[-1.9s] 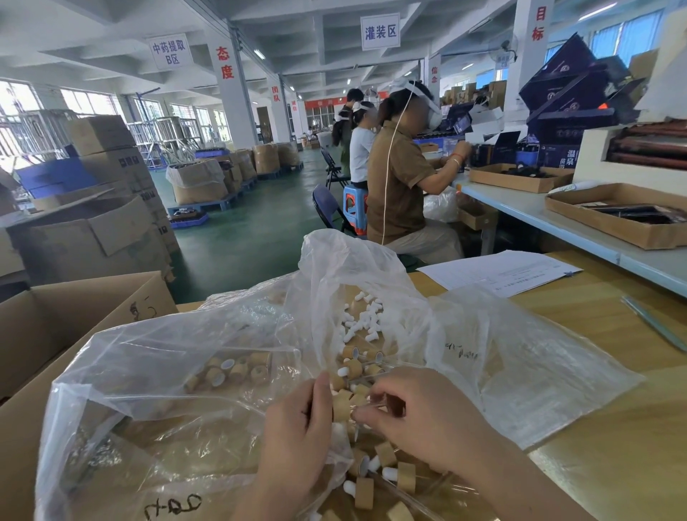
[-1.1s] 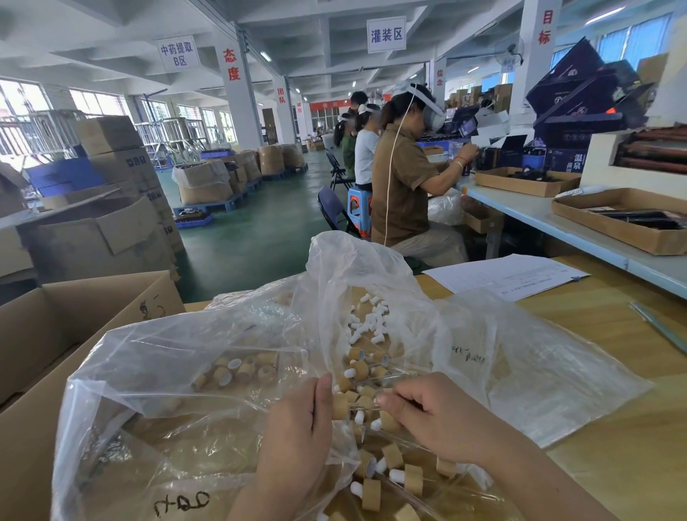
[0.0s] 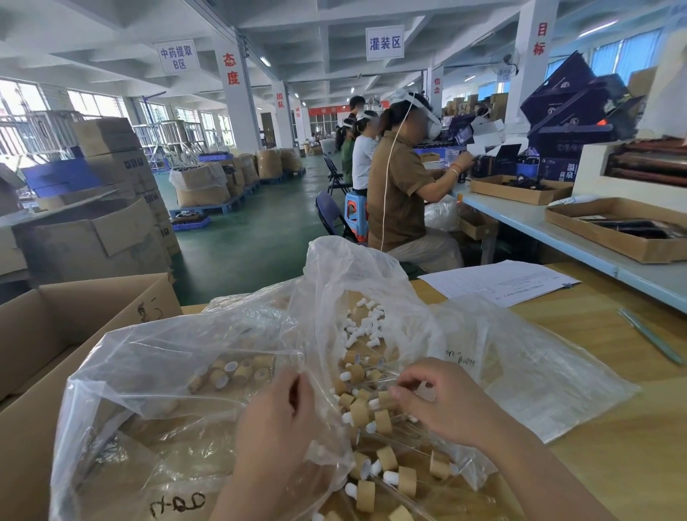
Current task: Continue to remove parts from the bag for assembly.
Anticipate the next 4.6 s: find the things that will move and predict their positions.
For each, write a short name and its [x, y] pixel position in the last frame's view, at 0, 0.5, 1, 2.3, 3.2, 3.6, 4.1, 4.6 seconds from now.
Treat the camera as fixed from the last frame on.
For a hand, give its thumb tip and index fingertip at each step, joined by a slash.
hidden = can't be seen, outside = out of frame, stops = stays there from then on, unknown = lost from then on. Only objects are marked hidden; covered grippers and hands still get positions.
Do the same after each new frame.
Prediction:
dropper with tan collar and white bulb: [360, 414] [372, 430] [372, 430] [372, 430] [372, 430] [372, 430] [372, 430] hidden
tan dropper collar: hidden hidden hidden hidden [346, 412] [338, 386] [306, 390] [315, 403]
clear glass dropper tube: hidden hidden hidden hidden hidden [468, 325] [432, 330] hidden
left hand: [306, 375]/[305, 405] [234, 411]/[214, 378] [255, 385]/[259, 383] [312, 448]/[309, 453] [350, 391]/[368, 392] [333, 376]/[356, 382] [308, 380]/[320, 371] [323, 385]/[324, 399]
right hand: [386, 390]/[390, 400] [477, 370]/[479, 361] [464, 369]/[468, 372] [477, 372]/[479, 390] [480, 347]/[493, 370] [444, 326]/[440, 338] [407, 337]/[401, 342] [375, 337]/[367, 330]

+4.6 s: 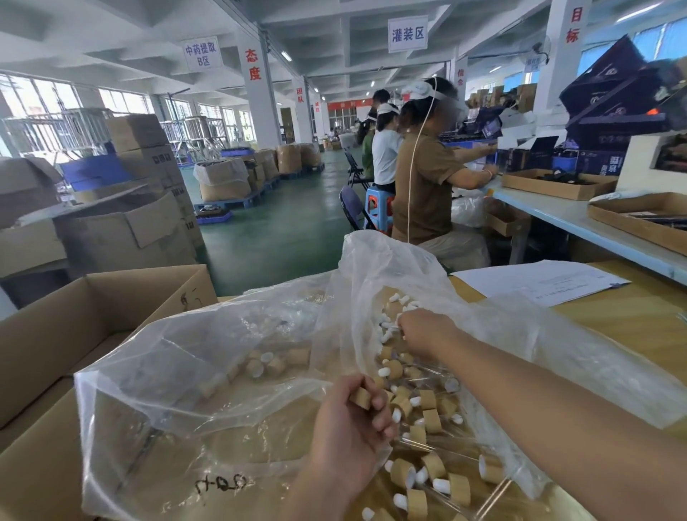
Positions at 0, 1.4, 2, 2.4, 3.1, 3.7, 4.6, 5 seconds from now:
tan dropper collar: [362, 397] hidden hidden [365, 407] [372, 407] [366, 374] [385, 389] [398, 397]
clear glass dropper tube: hidden [413, 384] [404, 389] [406, 396] [408, 397] [402, 397] [407, 396] hidden
left hand: [369, 380]/[372, 395] [388, 380]/[401, 390] [380, 373]/[390, 388] [386, 381]/[397, 392] [390, 373]/[406, 392] [360, 367]/[380, 359] [387, 382]/[392, 369] [399, 402]/[399, 381]
right hand: [412, 334]/[403, 327] [417, 377]/[405, 390] [407, 387]/[415, 409] [409, 395]/[432, 418] [404, 400]/[412, 423] [402, 398]/[407, 428] [400, 396]/[386, 369] [398, 421]/[382, 370]

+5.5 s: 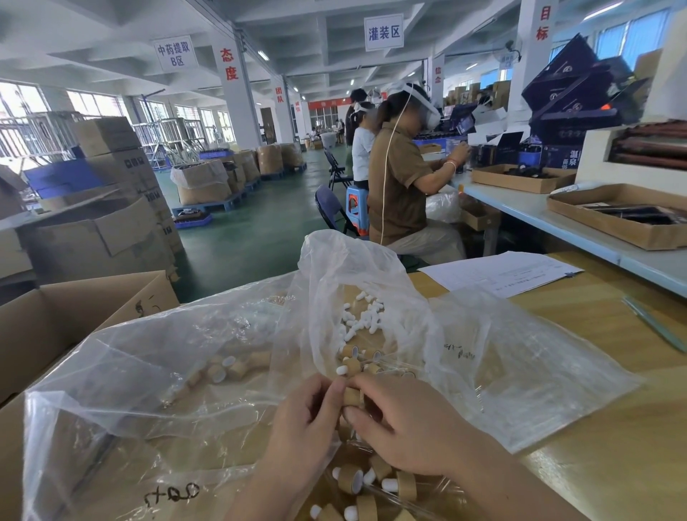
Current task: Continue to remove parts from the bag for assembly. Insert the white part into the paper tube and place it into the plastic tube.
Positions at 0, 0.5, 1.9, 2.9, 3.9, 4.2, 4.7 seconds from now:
tan dropper collar: [351, 396] [356, 402] hidden hidden hidden hidden [336, 386]
left hand: [339, 380]/[342, 411] [342, 384]/[349, 426] [347, 388]/[352, 417] [358, 397]/[368, 406] [332, 378]/[347, 412] [325, 377]/[344, 411] [313, 370]/[327, 407]
right hand: [344, 407]/[342, 392] [336, 409]/[361, 413] [351, 380]/[355, 414] [363, 393]/[377, 414] [334, 394]/[334, 396] [333, 399]/[328, 390] [339, 398]/[337, 378]

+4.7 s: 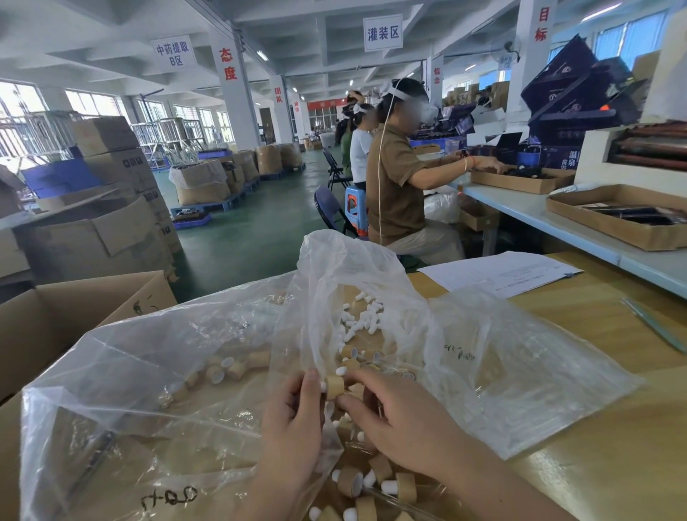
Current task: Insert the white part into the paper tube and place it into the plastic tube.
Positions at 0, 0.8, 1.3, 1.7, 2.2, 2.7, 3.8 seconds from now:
tan dropper collar: [335, 387] [342, 395] [332, 409] [339, 407] [342, 401] [345, 395] [353, 403]
clear glass dropper tube: hidden hidden [357, 409] [361, 404] [365, 399] [370, 393] hidden
white rubber dropper bulb: [323, 387] [322, 400] [321, 408] hidden hidden hidden [345, 413]
left hand: [311, 371]/[326, 408] [334, 382]/[347, 388] [309, 374]/[302, 414] [330, 387]/[327, 420] [340, 397]/[339, 411] [331, 385]/[330, 362] [199, 393]/[202, 392]
right hand: [338, 399]/[336, 378] [349, 396]/[361, 415] [348, 409]/[357, 412] [351, 404]/[378, 425] [352, 402]/[377, 432] [352, 393]/[355, 416] [481, 349]/[470, 347]

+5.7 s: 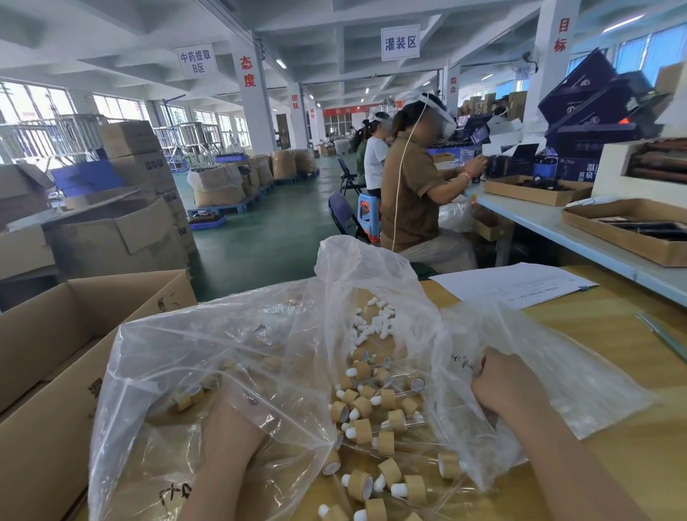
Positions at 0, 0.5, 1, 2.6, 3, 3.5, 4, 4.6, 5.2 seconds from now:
clear glass dropper tube: hidden hidden hidden hidden hidden [437, 439] [418, 430] [392, 370] [428, 378]
white rubber dropper bulb: hidden hidden hidden hidden [406, 328] [389, 377] [351, 365] [370, 360] [370, 365]
right hand: [473, 364]/[481, 366] [477, 381]/[482, 392] [466, 379]/[467, 363] [368, 314]/[368, 316] [402, 322]/[410, 342] [380, 355]/[394, 380] [397, 346]/[374, 360] [381, 363]/[366, 378] [416, 333]/[410, 343]

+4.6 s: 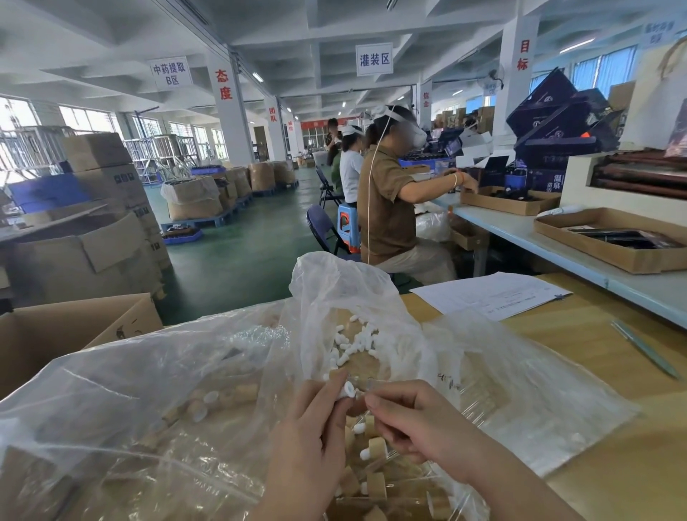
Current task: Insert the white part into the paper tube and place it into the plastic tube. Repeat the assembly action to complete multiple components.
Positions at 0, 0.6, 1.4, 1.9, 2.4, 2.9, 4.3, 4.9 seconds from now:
tan dropper collar: hidden hidden hidden hidden hidden [298, 388] [303, 385] [317, 386]
clear glass dropper tube: [374, 400] [411, 408] [376, 391] [373, 400] [370, 384] [352, 384] [345, 396] [345, 399]
white rubber dropper bulb: [349, 390] [349, 395] [345, 404] [345, 415] [332, 400] [317, 384] [317, 385] [307, 383]
left hand: [346, 399]/[350, 363] [351, 403]/[357, 379] [343, 403]/[358, 409] [338, 411]/[351, 419] [323, 397]/[338, 375] [285, 373]/[299, 364] [311, 378]/[305, 365] [326, 385]/[317, 374]
right hand: [362, 392]/[346, 410] [397, 359]/[391, 369] [402, 363]/[403, 374] [394, 374]/[398, 382] [388, 371]/[393, 385] [374, 387]/[379, 393] [358, 405]/[353, 410] [358, 405]/[350, 411]

